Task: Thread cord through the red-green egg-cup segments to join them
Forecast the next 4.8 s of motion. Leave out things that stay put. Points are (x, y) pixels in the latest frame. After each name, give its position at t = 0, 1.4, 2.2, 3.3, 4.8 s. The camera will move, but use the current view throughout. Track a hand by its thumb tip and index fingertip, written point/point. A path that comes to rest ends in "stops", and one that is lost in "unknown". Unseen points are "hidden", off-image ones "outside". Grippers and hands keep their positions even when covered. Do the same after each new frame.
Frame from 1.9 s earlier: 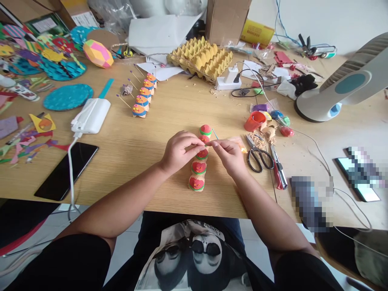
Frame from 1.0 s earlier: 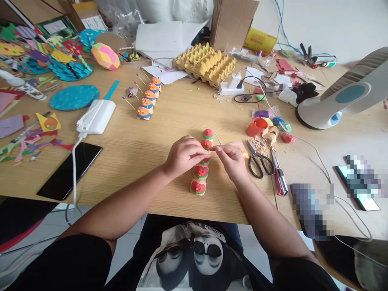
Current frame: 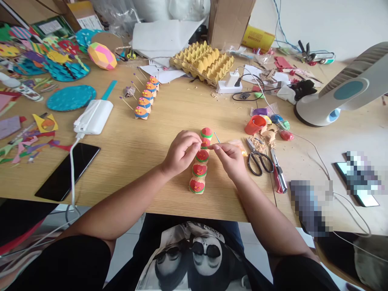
left hand: (200, 143)/(199, 150) (206, 150)/(207, 151) stops

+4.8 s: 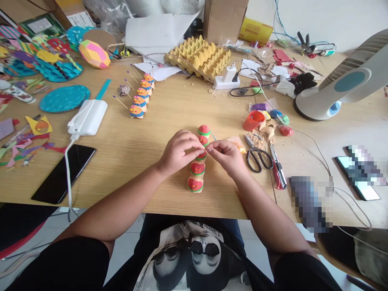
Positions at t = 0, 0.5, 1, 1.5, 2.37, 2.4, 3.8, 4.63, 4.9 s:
thin blue needle tool: (214, 137) (217, 135) (214, 135) (212, 134) (214, 132) (214, 132) (219, 131) (225, 128) (225, 127)
left hand: (204, 149)/(203, 150) (202, 146)/(202, 142) (197, 143)/(196, 141) (198, 143)/(197, 142) (199, 143)/(197, 142) (199, 143)/(197, 142) (200, 142)/(196, 141) (198, 140)/(195, 139) (197, 139)/(194, 138)
right hand: (205, 147)/(206, 151) (206, 144)/(208, 148) (202, 142)/(204, 145) (203, 143)/(204, 146) (203, 144)/(205, 145) (203, 144)/(205, 145) (211, 142)/(207, 140) (217, 136)/(213, 135) (218, 134)/(214, 132)

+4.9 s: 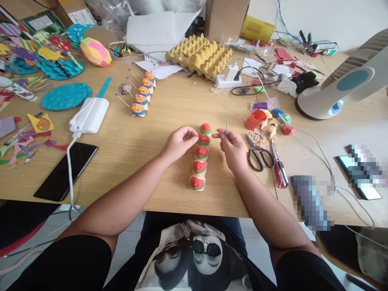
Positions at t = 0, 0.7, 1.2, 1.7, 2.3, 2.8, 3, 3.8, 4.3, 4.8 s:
thin blue needle tool: (227, 125) (233, 126) (229, 128) (219, 131) (221, 130) (219, 132) (219, 133) (218, 135) (226, 130) (219, 134)
left hand: (198, 138)/(196, 137) (197, 137)/(196, 135) (195, 135)/(195, 134) (211, 150)/(210, 145) (208, 149)/(209, 145) (207, 149)/(209, 149) (208, 150)/(210, 149) (207, 151)/(209, 149) (206, 145)/(207, 138) (209, 148)/(209, 146)
right hand: (220, 132)/(216, 131) (221, 133)/(218, 127) (224, 130)/(222, 143) (210, 142)/(212, 153) (208, 145)/(210, 150) (206, 148)/(208, 150) (206, 148)/(210, 152) (207, 150)/(208, 153) (219, 136)/(216, 148) (212, 141)/(211, 155)

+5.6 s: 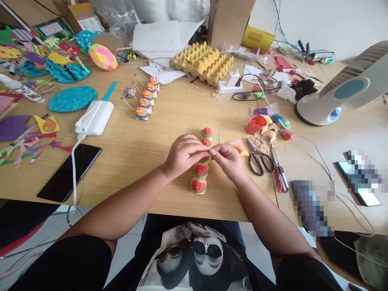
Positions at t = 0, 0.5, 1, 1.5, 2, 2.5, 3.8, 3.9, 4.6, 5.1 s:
left hand: (210, 153)/(210, 150) (209, 152)/(208, 152) (208, 152)/(203, 154) (209, 152)/(209, 148) (208, 151)/(207, 149) stops

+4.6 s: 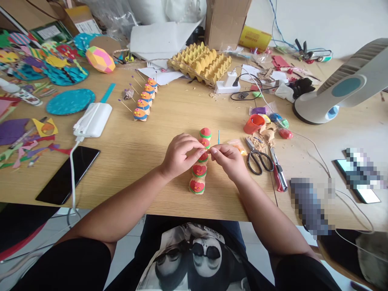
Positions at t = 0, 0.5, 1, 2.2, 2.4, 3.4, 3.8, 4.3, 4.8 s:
right hand: (210, 149)/(211, 159) (207, 151)/(208, 154) (208, 150)/(207, 153) (208, 150)/(208, 155) (207, 151)/(208, 154) (214, 144)/(211, 149) (218, 141)/(213, 147) stops

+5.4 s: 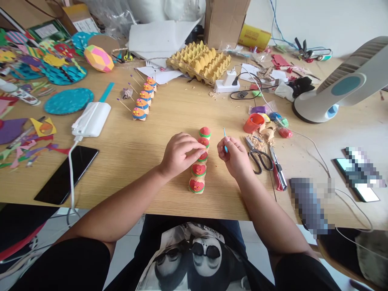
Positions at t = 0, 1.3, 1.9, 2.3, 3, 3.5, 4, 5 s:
thin blue needle tool: (226, 141) (216, 140) (216, 139) (216, 139) (216, 140) (216, 138) (215, 139) (213, 140)
right hand: (223, 137)/(222, 147) (207, 151)/(206, 155) (209, 148)/(209, 155) (208, 147)/(207, 156) (214, 143)/(212, 157) (209, 149)/(208, 153) (209, 150)/(209, 155) (209, 149)/(212, 159)

